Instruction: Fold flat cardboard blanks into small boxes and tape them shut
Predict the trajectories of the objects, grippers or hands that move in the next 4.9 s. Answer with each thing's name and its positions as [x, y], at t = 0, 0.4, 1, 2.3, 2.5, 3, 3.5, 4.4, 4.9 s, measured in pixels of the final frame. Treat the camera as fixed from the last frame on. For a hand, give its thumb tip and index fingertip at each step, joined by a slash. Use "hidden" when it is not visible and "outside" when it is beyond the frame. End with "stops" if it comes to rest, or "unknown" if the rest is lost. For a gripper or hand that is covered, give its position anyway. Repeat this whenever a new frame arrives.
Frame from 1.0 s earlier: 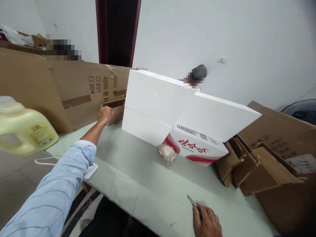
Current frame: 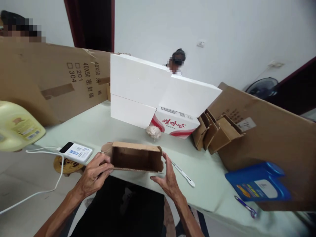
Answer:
small brown cardboard box: [135, 158] [140, 166] [144, 168] [136, 158] stops
left hand: [110, 166]/[114, 169] [115, 151]/[118, 148] [116, 173]/[127, 152] [121, 173]/[127, 146] [121, 174]/[127, 145] [120, 175]/[127, 146] [121, 176]/[128, 146] [121, 177]/[130, 149] [131, 170]/[133, 153]
right hand: [152, 174]/[164, 153] [155, 173]/[161, 151] [163, 157]/[154, 162] [148, 161]/[146, 159] [149, 159]/[144, 159] [149, 154]/[144, 150] [148, 151]/[146, 147] [143, 151]/[139, 154] [148, 149]/[143, 150]

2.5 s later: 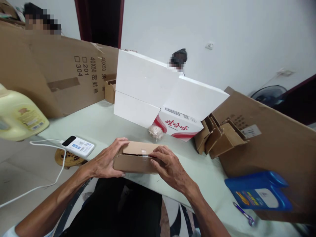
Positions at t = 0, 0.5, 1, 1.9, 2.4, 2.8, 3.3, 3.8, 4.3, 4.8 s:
small brown cardboard box: [138, 158] [139, 158] [140, 159] [139, 160] [139, 159] [141, 161] [142, 162] stops
left hand: [122, 172]/[130, 144] [122, 173]/[130, 145] [122, 173]/[131, 144] [122, 174]/[133, 148] [133, 168]/[136, 152] [144, 155]/[147, 158] [145, 155]/[146, 160] [145, 156]/[146, 162] [145, 157]/[147, 160] [146, 155]/[146, 161]
right hand: [152, 159]/[146, 159] [152, 154]/[147, 150] [151, 151]/[149, 147] [147, 151]/[143, 154] [151, 149]/[147, 150] [149, 149]/[147, 148] [149, 150]/[148, 150] [152, 146]/[154, 141] [151, 148]/[150, 145] [150, 150]/[148, 149]

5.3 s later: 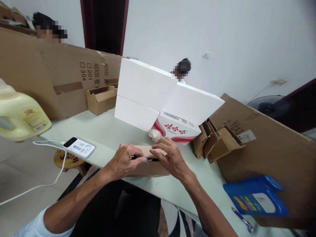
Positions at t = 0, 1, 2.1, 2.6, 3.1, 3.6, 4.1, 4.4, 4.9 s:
small brown cardboard box: [145, 163] [144, 163] [142, 162] [138, 165] [132, 166] stops
left hand: [146, 157]/[143, 164] [139, 170]/[147, 158] [125, 176]/[141, 157] [114, 171]/[136, 157] [108, 168]/[130, 155] [107, 168]/[129, 154] [111, 170]/[130, 157] [111, 170]/[130, 156] [112, 167]/[131, 155]
right hand: [150, 149]/[150, 151] [153, 151]/[150, 150] [150, 161]/[147, 166] [176, 140]/[175, 142] [160, 135]/[161, 137] [159, 135]/[159, 135] [158, 134]/[159, 134] stops

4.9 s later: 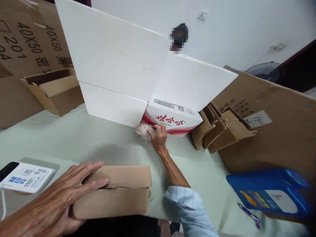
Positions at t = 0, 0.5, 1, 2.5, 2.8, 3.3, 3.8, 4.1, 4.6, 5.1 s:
crumpled ball of clear tape: [144, 131] [142, 131] [142, 131] [147, 137] [146, 138] outside hidden hidden hidden hidden
left hand: [77, 203]/[105, 179] [78, 205]/[104, 180] [81, 205]/[104, 181] [85, 214]/[105, 175] [108, 213]/[120, 183] unknown
right hand: [148, 129]/[152, 126] [146, 131]/[145, 124] [141, 138]/[146, 125] [145, 143]/[154, 132] [143, 144]/[151, 131] outside unknown

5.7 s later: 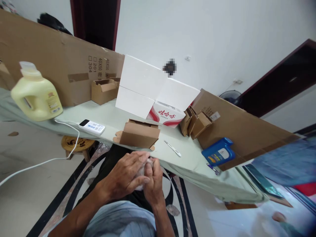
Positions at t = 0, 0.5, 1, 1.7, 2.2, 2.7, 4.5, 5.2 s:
crumpled ball of clear tape: [142, 174] [138, 179] [139, 176] [144, 167] [143, 175] [143, 166] [146, 171] [144, 176]
left hand: [147, 179]/[152, 159] [148, 171]/[149, 165] [141, 162]/[143, 159] [135, 162]/[134, 143] [148, 198]/[145, 158] [147, 167]/[135, 160] [127, 161]/[137, 147] [147, 170]/[146, 163]
right hand: [148, 163]/[145, 167] [144, 163]/[142, 171] [152, 161]/[144, 153] [146, 176]/[151, 160] [140, 179]/[149, 163] [154, 170]/[153, 156] [165, 164]/[155, 155] [156, 163]/[148, 155]

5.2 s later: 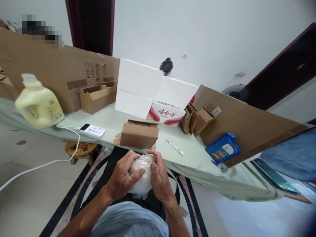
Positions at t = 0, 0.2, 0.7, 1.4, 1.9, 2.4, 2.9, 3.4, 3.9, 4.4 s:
crumpled ball of clear tape: [142, 174] [140, 171] [136, 167] [141, 168] [141, 177] [139, 177] [139, 179] [139, 177] [148, 169] [150, 167]
left hand: [144, 168]/[143, 161] [136, 159]/[137, 158] [130, 154]/[132, 154] [137, 163]/[138, 151] [144, 170]/[146, 155] [144, 173]/[149, 157] [145, 175]/[149, 154] [127, 156]/[144, 142] [128, 165]/[126, 165] [135, 167]/[137, 168]
right hand: [152, 161]/[145, 153] [169, 157]/[154, 151] [153, 170]/[150, 152] [149, 168]/[150, 156] [144, 177]/[149, 156] [143, 177]/[141, 158] [143, 174]/[140, 158] [154, 167]/[146, 156] [166, 160]/[154, 150] [167, 161]/[159, 150]

